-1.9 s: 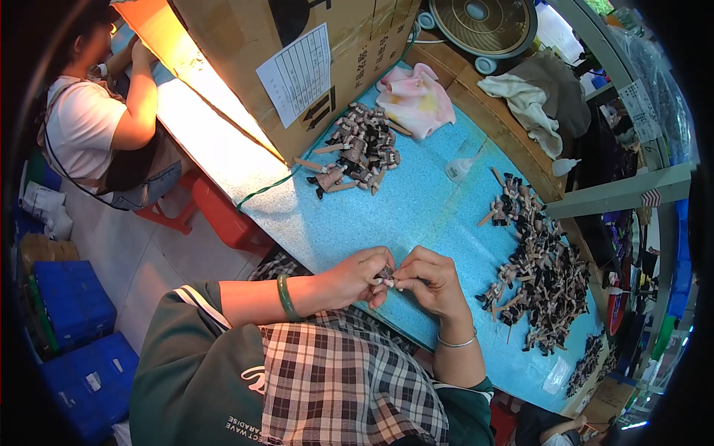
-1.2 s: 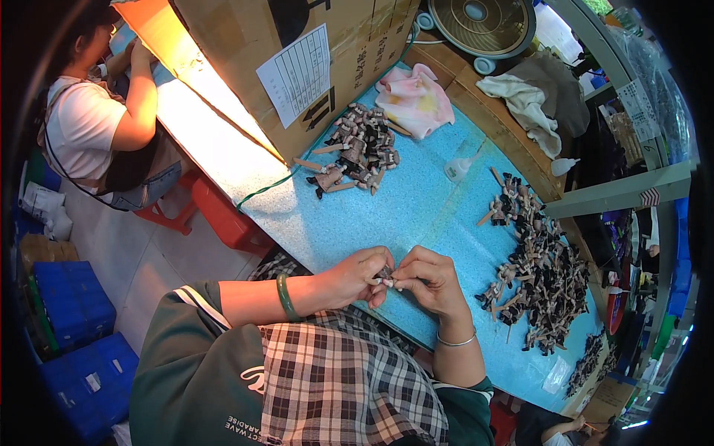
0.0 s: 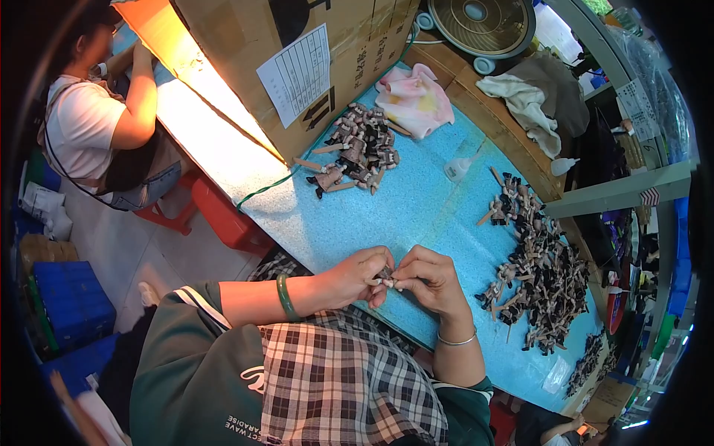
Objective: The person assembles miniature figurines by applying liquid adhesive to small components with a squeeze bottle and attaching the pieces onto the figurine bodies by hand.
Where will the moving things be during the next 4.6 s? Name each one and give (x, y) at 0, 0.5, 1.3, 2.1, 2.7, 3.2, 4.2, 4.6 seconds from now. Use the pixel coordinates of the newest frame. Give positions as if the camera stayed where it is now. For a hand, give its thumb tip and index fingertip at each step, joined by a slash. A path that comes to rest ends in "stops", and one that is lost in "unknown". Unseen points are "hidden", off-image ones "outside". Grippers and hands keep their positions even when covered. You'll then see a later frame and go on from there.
small brown and black figurine: (385, 278) (390, 274) (401, 273) (360, 223) (351, 241) (360, 263) stops
small translucent glue squeeze bottle: (457, 168) (457, 168) (457, 168) (457, 168) (421, 262) (434, 336) (430, 332) (428, 330)
left hand: (384, 262)/(393, 273) (387, 257)/(396, 268) (391, 282)/(391, 267) (350, 216)/(358, 212) (337, 229)/(358, 242) (358, 242)/(364, 262) stops
right hand: (393, 285)/(395, 278) (400, 280)/(401, 265) (408, 279)/(403, 262) (453, 193)/(478, 172) (410, 270)/(421, 243) (413, 331)/(439, 328) (409, 329)/(429, 326) (412, 328)/(428, 325)

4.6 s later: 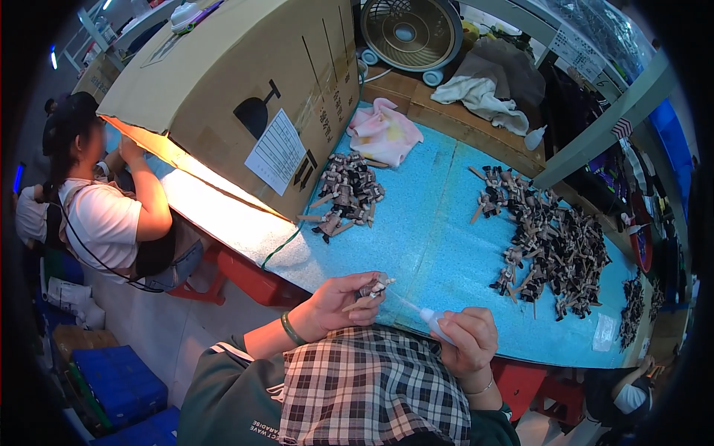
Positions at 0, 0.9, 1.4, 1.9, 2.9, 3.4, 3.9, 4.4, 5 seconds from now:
small brown and black figurine: (373, 289) (372, 288) (371, 288) (370, 287) (366, 284) (374, 291) (385, 295) stops
small translucent glue squeeze bottle: (440, 326) (437, 323) (436, 320) (434, 318) (441, 202) (431, 192) stops
right hand: (432, 329)/(441, 322) (436, 325)/(440, 319) (438, 322)/(438, 317) (442, 320)/(438, 315) (435, 209)/(442, 193) (398, 276)/(392, 267) (396, 296)/(392, 292) stops

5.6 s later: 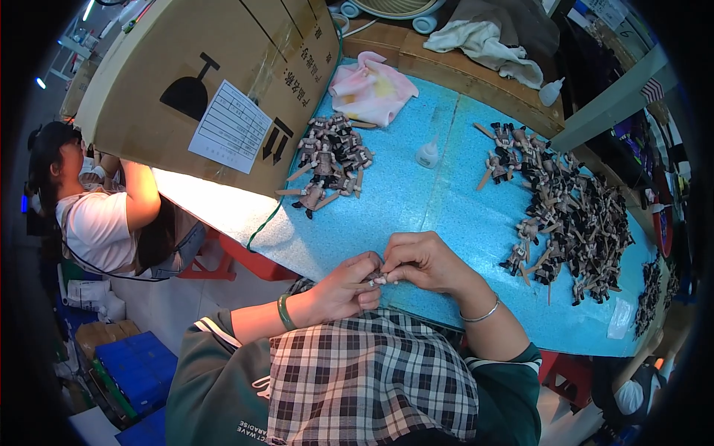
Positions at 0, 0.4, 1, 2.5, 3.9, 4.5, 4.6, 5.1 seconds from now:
small brown and black figurine: (376, 278) (376, 277) (375, 278) (378, 258) (381, 263) (355, 251) (347, 247) (326, 238)
small translucent glue squeeze bottle: (427, 155) (427, 155) (427, 155) hidden hidden (436, 153) (437, 154) (381, 297)
left hand: (378, 263)/(374, 272) (378, 261)/(375, 272) (377, 263)/(374, 271) (370, 265)/(369, 251) (381, 275)/(374, 263) (357, 259)/(347, 248) (351, 256)/(340, 246) (332, 245)/(318, 239)
right hand: (387, 281)/(387, 271) (387, 280)/(387, 271) (387, 281)/(386, 273) (392, 260)/(378, 246) (397, 253)/(390, 245) (427, 167)/(450, 136) (430, 166)/(444, 139) (390, 300)/(396, 279)

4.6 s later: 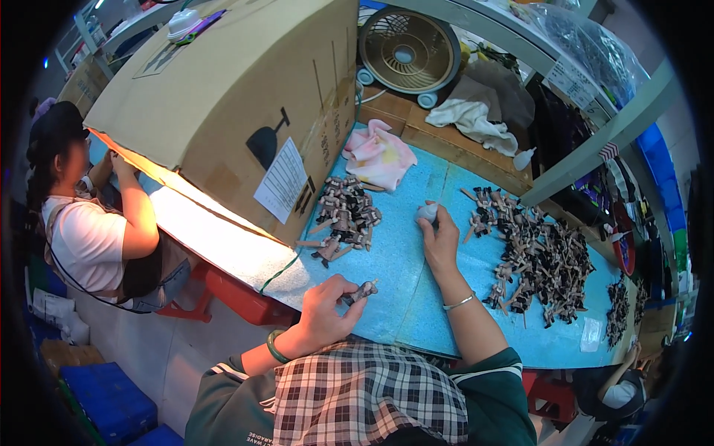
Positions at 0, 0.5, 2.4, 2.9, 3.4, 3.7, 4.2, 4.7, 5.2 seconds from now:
small brown and black figurine: (360, 293) (343, 286) (347, 291) (347, 290) (346, 290) (346, 289) (345, 289) (345, 293) (364, 295)
small translucent glue squeeze bottle: (427, 214) (406, 328) (394, 329) (394, 328) (393, 327) (392, 326) (425, 300) (435, 230) (427, 227)
left hand: (363, 300)/(355, 292) (348, 292)/(337, 286) (352, 297)/(340, 294) (352, 296)/(340, 293) unknown
right hand: (420, 224)/(432, 201) (402, 333)/(412, 315) (392, 338)/(395, 324) (393, 336)/(395, 322) (394, 333)/(394, 320) (393, 332)/(393, 319) (418, 310)/(424, 291) (425, 237)/(429, 223) (397, 294)/(392, 275)

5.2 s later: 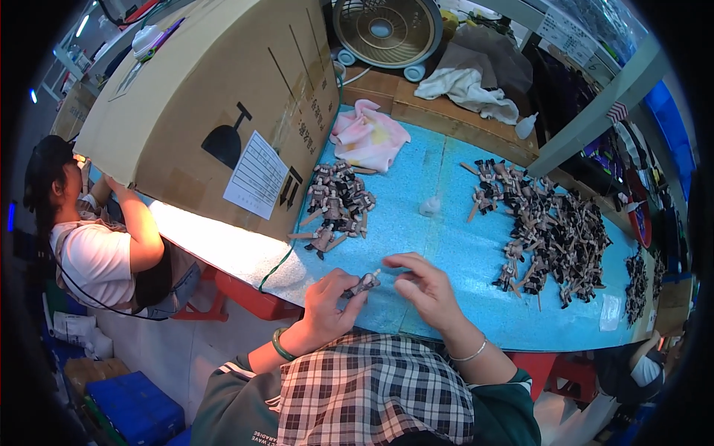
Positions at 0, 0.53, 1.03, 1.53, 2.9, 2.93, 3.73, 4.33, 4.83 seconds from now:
small brown and black figurine: (364, 284) (382, 300) (386, 297) (388, 285) (393, 288) (392, 290) (392, 291) (338, 219) hidden
left hand: (362, 293)/(357, 282) (374, 308)/(374, 299) (377, 306)/(378, 297) (381, 298)/(379, 291) (387, 301)/(387, 293) (387, 302)/(387, 293) (386, 302)/(385, 293) (361, 240)/(356, 232) (333, 172)/(330, 159)
right hand: (398, 282)/(391, 262) (389, 304)/(380, 291) (392, 303)/(383, 289) (390, 291)/(381, 280) (398, 290)/(388, 280) (398, 291)/(388, 281) (399, 295)/(388, 285) (410, 263)/(410, 243) (459, 250)/(459, 236)

